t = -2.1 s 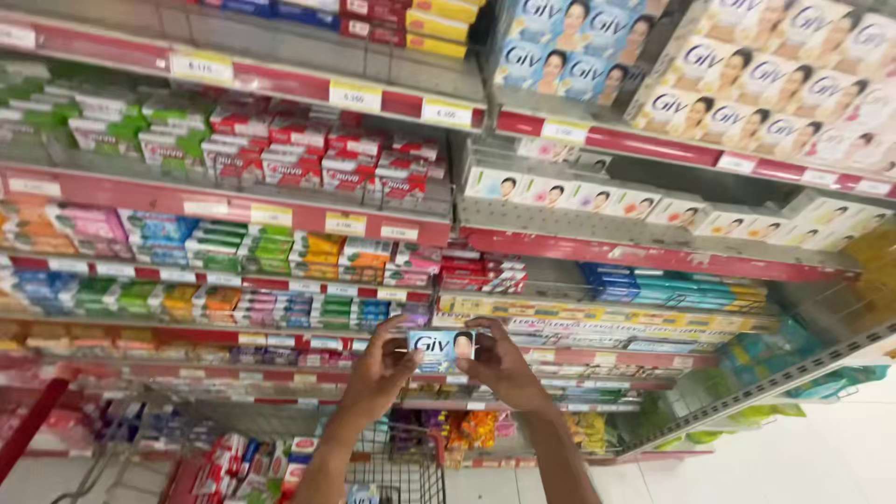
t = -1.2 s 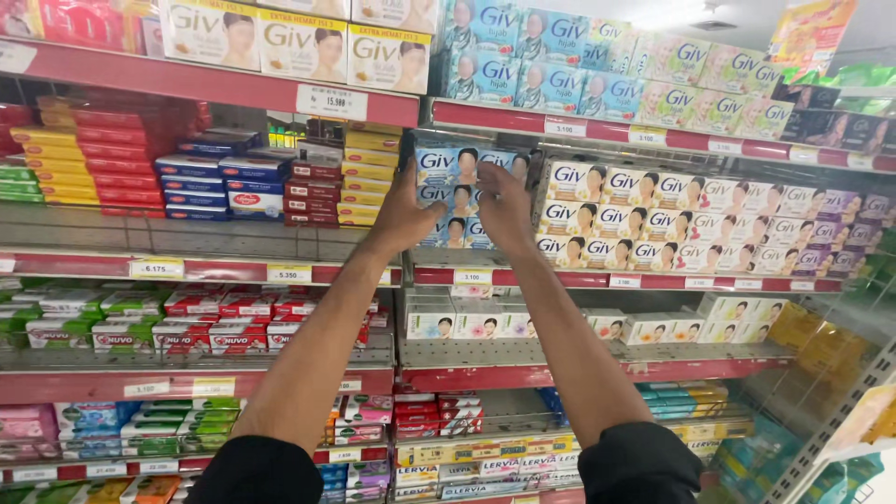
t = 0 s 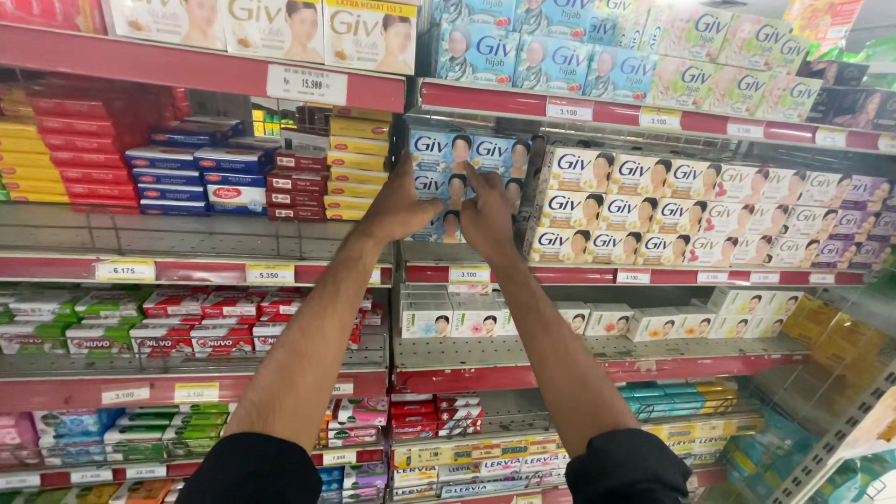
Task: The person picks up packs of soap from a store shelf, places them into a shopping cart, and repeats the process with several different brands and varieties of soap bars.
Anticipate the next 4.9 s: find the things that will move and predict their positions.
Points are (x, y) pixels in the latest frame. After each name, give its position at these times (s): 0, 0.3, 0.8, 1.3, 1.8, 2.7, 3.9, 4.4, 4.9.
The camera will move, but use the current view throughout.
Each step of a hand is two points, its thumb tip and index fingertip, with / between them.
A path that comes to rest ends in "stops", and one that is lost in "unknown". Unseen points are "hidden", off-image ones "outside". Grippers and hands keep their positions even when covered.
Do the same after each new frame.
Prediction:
blue Giv soap pack: hidden hidden hidden outside outside outside (439, 220) stops
left hand: (442, 202)/(411, 149) (441, 204)/(406, 152) (384, 361)/(367, 323) outside outside outside (423, 219)/(409, 189) (419, 225)/(408, 216) (426, 184)/(387, 155)
right hand: (474, 198)/(466, 161) (470, 207)/(463, 163) (467, 421)/(468, 412) outside outside outside (450, 223)/(467, 206) (448, 231)/(463, 210) (450, 232)/(464, 210)

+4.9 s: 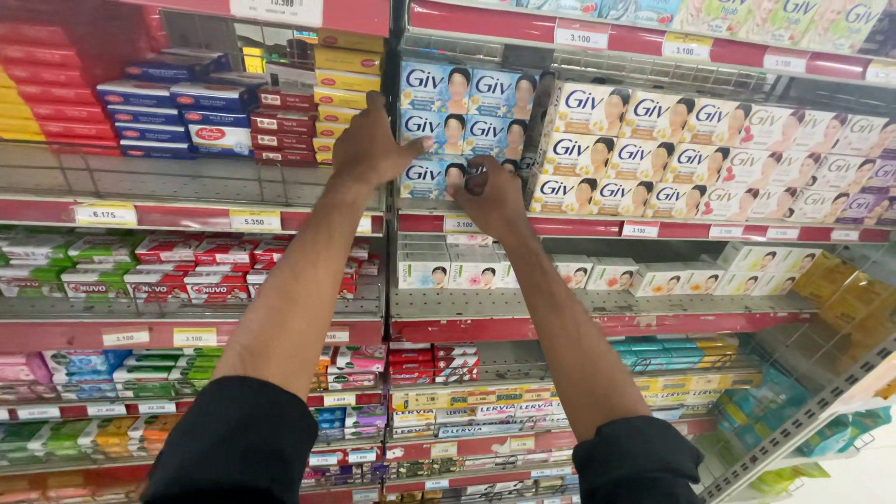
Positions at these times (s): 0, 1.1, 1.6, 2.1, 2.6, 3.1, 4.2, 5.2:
blue Giv soap pack: (435, 87) (432, 84) (428, 84) (428, 84) (417, 86) (422, 82) (418, 86) (410, 82)
left hand: (425, 137)/(383, 103) (434, 94)/(401, 82) (442, 130)/(407, 113) (434, 118)/(394, 82) (436, 127)/(438, 90) (441, 125)/(437, 98) (434, 142)/(429, 109) (482, 82)/(482, 48)
right hand: (450, 189)/(467, 166) (444, 187)/(466, 164) (445, 186)/(466, 163) (449, 169)/(489, 130) (456, 154)/(468, 108) (447, 125)/(469, 105) (447, 156)/(464, 124) (435, 166)/(462, 130)

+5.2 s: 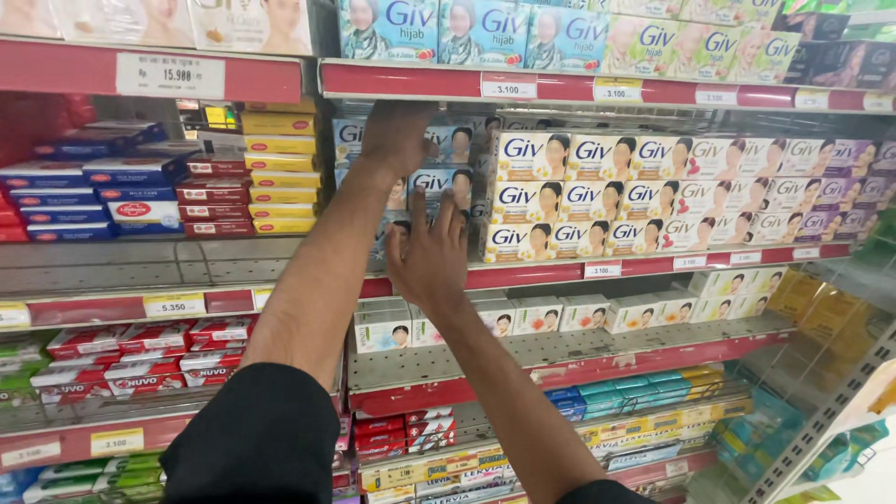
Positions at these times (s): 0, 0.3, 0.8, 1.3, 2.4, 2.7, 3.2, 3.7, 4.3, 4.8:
left hand: (436, 134)/(433, 99) (429, 126)/(428, 102) (438, 136)/(441, 115) (428, 124)/(421, 98) outside outside outside outside outside outside
right hand: (390, 232)/(418, 189) (388, 232)/(420, 192) (392, 230)/(423, 190) (392, 233)/(425, 191) (339, 484)/(352, 472) outside outside outside outside outside

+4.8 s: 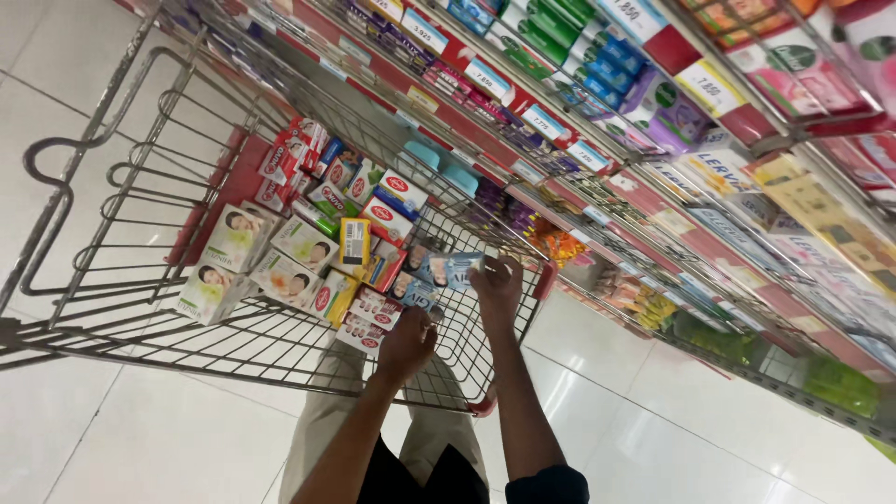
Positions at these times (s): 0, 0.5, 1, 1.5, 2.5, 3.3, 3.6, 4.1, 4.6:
blue Giv soap pack: (456, 270) (601, 435) hidden hidden hidden hidden hidden hidden hidden
blue Giv soap pack: hidden hidden hidden hidden hidden hidden (398, 358) (397, 319) (411, 316)
left hand: (433, 329)/(430, 324) (617, 436)/(601, 354) unknown
right hand: (467, 269)/(498, 256) (627, 392)/(634, 345) outside unknown

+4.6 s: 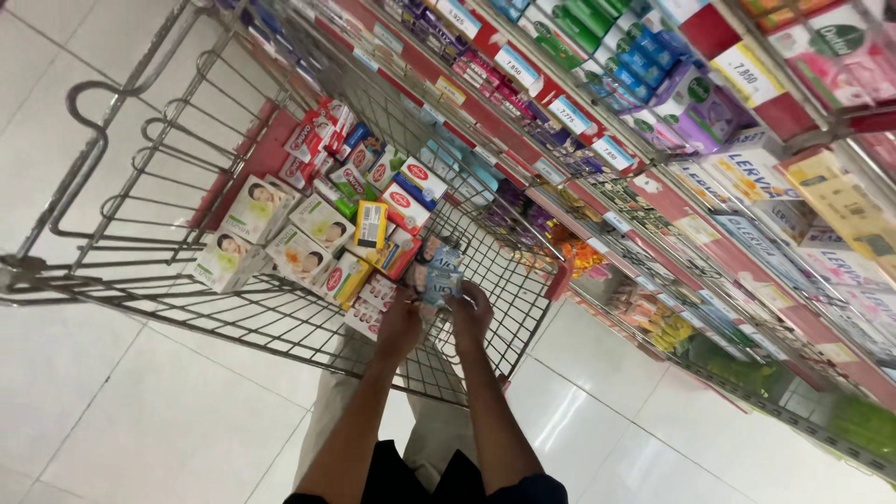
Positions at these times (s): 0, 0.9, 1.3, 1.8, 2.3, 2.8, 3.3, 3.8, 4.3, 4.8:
blue Giv soap pack: (437, 290) outside hidden hidden hidden hidden hidden hidden hidden hidden
left hand: (419, 306)/(418, 288) outside unknown
right hand: (445, 294)/(463, 279) outside unknown

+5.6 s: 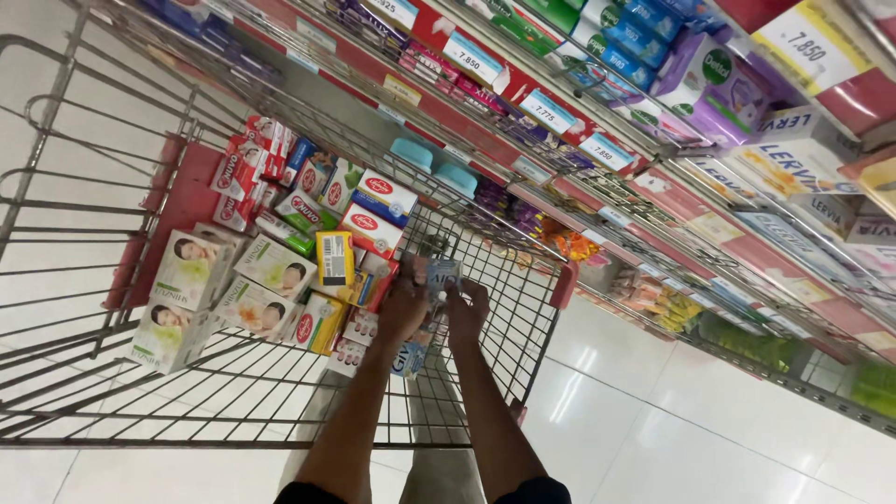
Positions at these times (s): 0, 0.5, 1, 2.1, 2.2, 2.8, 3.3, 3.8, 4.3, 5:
blue Giv soap pack: (440, 277) (557, 361) hidden hidden hidden hidden hidden hidden hidden hidden
left hand: (432, 282)/(436, 315) (437, 324)/(443, 314) outside unknown
right hand: (450, 281)/(462, 280) (562, 340)/(576, 334) unknown

